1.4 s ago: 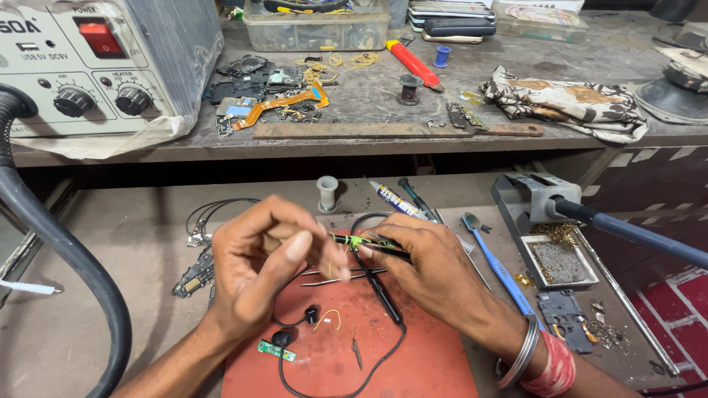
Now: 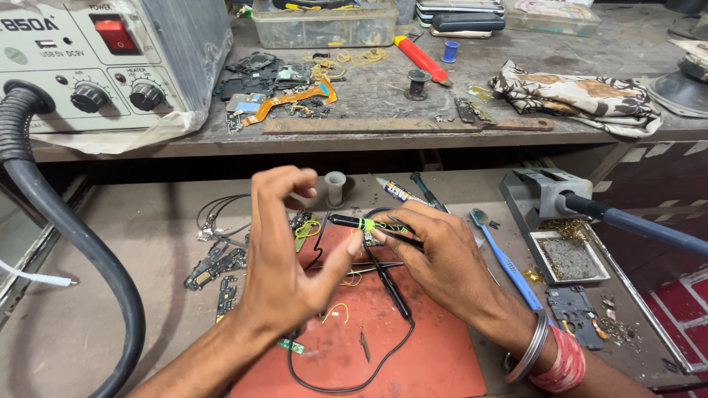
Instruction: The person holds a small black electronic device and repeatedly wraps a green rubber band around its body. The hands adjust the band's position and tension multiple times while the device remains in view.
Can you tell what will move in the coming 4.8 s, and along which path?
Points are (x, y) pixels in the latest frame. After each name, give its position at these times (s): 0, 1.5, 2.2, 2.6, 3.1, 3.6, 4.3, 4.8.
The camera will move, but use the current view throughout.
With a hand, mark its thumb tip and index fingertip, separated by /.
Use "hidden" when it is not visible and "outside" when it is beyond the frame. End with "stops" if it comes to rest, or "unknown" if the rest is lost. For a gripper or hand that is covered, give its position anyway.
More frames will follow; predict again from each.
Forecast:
black neckband earphone device: (365, 224) (355, 238) (373, 234) (359, 232) (361, 232) (366, 240) (364, 243) (369, 247)
black tweezers: (398, 237) (391, 245) (397, 242) (394, 240) (398, 241) (407, 249) (403, 251) (400, 251)
green rubber band: (367, 226) (364, 246) (366, 240) (367, 255) (364, 257) (363, 265) (369, 250) (368, 255)
left hand: (348, 236)/(306, 177) (332, 304)/(357, 295) (359, 306)/(349, 257) (366, 329)/(365, 348) (385, 391)/(409, 349) (364, 393)/(383, 375) (379, 273)/(367, 242) (350, 243)/(351, 226)
right hand: (382, 236)/(373, 221) (375, 251)/(368, 232) (381, 245)/(373, 225) (376, 245)/(371, 227) (378, 243)/(375, 224) (380, 249)/(377, 231) (380, 251)/(381, 226) (385, 262)/(385, 239)

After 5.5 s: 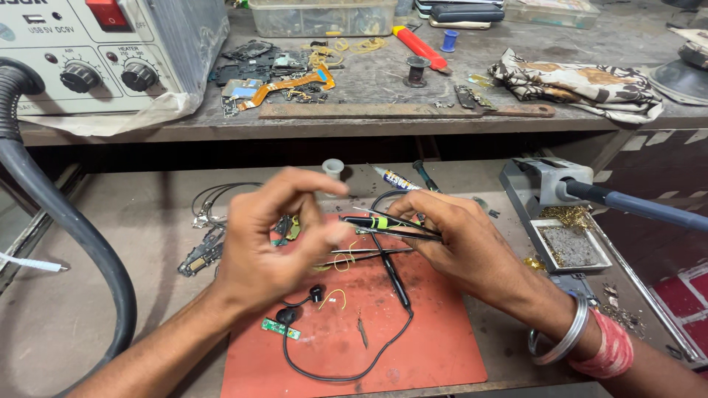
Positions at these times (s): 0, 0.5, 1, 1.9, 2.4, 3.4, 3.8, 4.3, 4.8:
black neckband earphone device: (375, 222) (378, 221) (378, 220) (372, 219) (366, 234) (367, 253) (383, 259) (374, 262) (368, 260)
black tweezers: (403, 229) (403, 225) (388, 251) (395, 301) stops
green rubber band: (379, 223) (382, 222) (384, 221) (377, 221) (367, 232) (365, 250) (366, 262) (368, 264) (347, 338)
left hand: (346, 231)/(341, 192) (342, 218)/(342, 207) (348, 258)/(354, 244) (362, 238)/(365, 195) (331, 197)/(350, 194) (349, 249)/(347, 214) (346, 253)/(341, 223) (374, 312)/(372, 302) (363, 279)/(356, 288)
right hand: (400, 236)/(390, 213) (406, 236)/(395, 210) (405, 229)/(393, 210) (386, 234)/(387, 211) (383, 246)/(380, 224) (384, 265)/(376, 244) (385, 272)/(382, 253) stops

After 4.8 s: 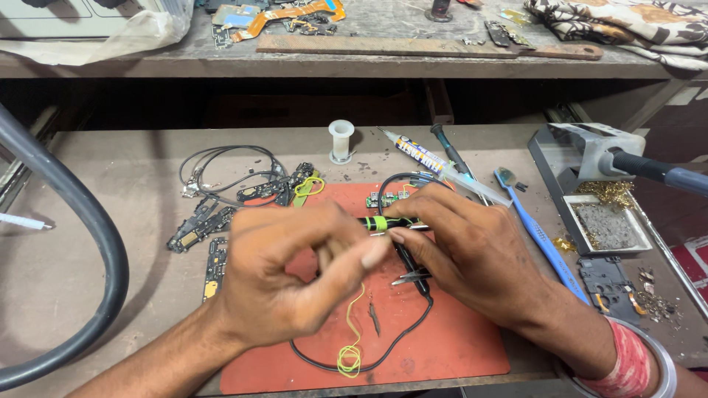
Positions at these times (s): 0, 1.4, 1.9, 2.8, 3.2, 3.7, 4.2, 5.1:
black neckband earphone device: (379, 223) (368, 239) (377, 209) (389, 190) (395, 191) (399, 191) (402, 192) (398, 216)
green rubber band: (354, 315) (370, 236) (381, 212) (393, 193) (397, 195) (403, 198) (404, 203) (400, 224)
left hand: (376, 246)/(367, 256) (359, 214)/(334, 167) (385, 359)/(390, 306) (365, 235)/(348, 198) (385, 219)/(391, 209) (383, 247)/(393, 225) (390, 223)/(403, 212) (391, 233)/(389, 250)
right hand: (397, 237)/(393, 215) (390, 252)/(386, 226) (410, 222)/(402, 202) (408, 212)/(398, 174) (407, 213)/(403, 181) (409, 212)/(406, 189) (414, 214)/(405, 181) (413, 231)/(396, 209)

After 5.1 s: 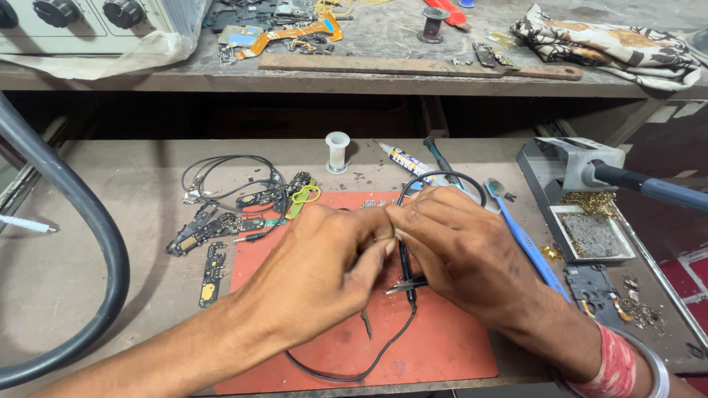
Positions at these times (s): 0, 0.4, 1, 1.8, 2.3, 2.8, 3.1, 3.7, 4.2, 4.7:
black neckband earphone device: (394, 227) (387, 215) (387, 222) (388, 218) (394, 213) (400, 207) (399, 208) (406, 199) (449, 161) (467, 153)
green rubber band: (396, 234) (391, 218) (391, 223) (393, 219) (397, 214) (402, 208) (402, 209) (409, 200) (453, 164) (470, 155)
yellow rubber band piece: hidden (358, 280) (358, 280) (358, 280) (363, 278) (330, 205) hidden hidden hidden hidden
left hand: (387, 243)/(385, 259) (339, 156)/(319, 157) (332, 189)/(349, 192) (289, 173)/(313, 147) (351, 281)/(347, 271) (313, 210)/(317, 200) (278, 164)/(298, 146) (303, 154)/(317, 142) (367, 192)/(402, 192) (382, 186)/(395, 188)
right hand: (408, 241)/(392, 220) (399, 237)/(388, 207) (397, 242)/(387, 214) (398, 237)/(388, 209) (403, 231)/(393, 203) (402, 223)/(394, 196) (405, 225)/(392, 195) (410, 213)/(418, 188) (452, 175)/(462, 154) (470, 163)/(480, 148)

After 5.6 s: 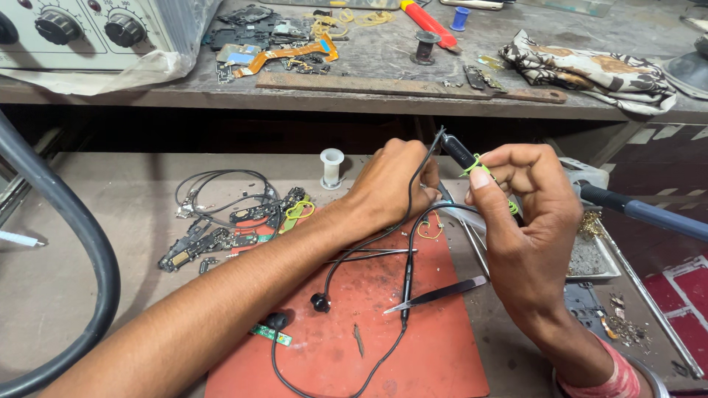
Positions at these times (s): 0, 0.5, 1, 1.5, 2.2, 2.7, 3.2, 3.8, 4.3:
black neckband earphone device: (473, 167) (464, 174) (458, 179) (457, 178) (452, 178) (439, 188) (402, 207) (395, 228) (388, 237)
green rubber band: (478, 168) (467, 174) (460, 179) (460, 178) (455, 178) (441, 187) (406, 210) (399, 228) (391, 237)
left hand: (430, 192)/(428, 186) (404, 198)/(400, 197) (392, 197)/(389, 191) (377, 167)/(373, 168) (274, 117)/(273, 107) (293, 144)/(292, 140) (388, 203)/(389, 192) (382, 242)/(388, 219) (374, 231)/(369, 223)
right hand: (478, 175)/(486, 166) (468, 180)/(474, 170) (461, 183)/(467, 177) (458, 183)/(466, 177) (456, 183)/(462, 176) (439, 194)/(442, 181) (408, 226)/(417, 198) (403, 242)/(406, 223) (395, 250)/(402, 234)

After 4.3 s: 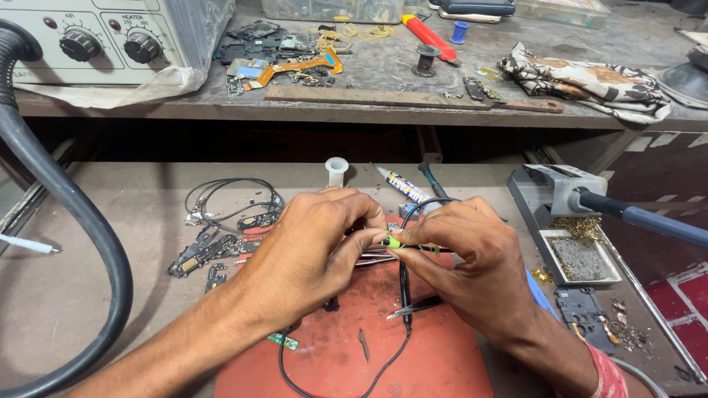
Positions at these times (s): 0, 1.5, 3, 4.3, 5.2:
black neckband earphone device: (391, 242) (386, 248) (385, 250) (388, 242) (390, 223)
green rubber band: (393, 242) (390, 249) (389, 250) (390, 243) (391, 223)
left hand: (376, 236)/(372, 229) (371, 215)/(374, 215) (333, 187)/(329, 183) (299, 174)/(303, 154) (371, 238)/(379, 212)
right hand: (397, 255)/(404, 240) (400, 264)/(404, 248) (398, 266)/(398, 251) (391, 260)/(396, 239) (403, 241)/(406, 216)

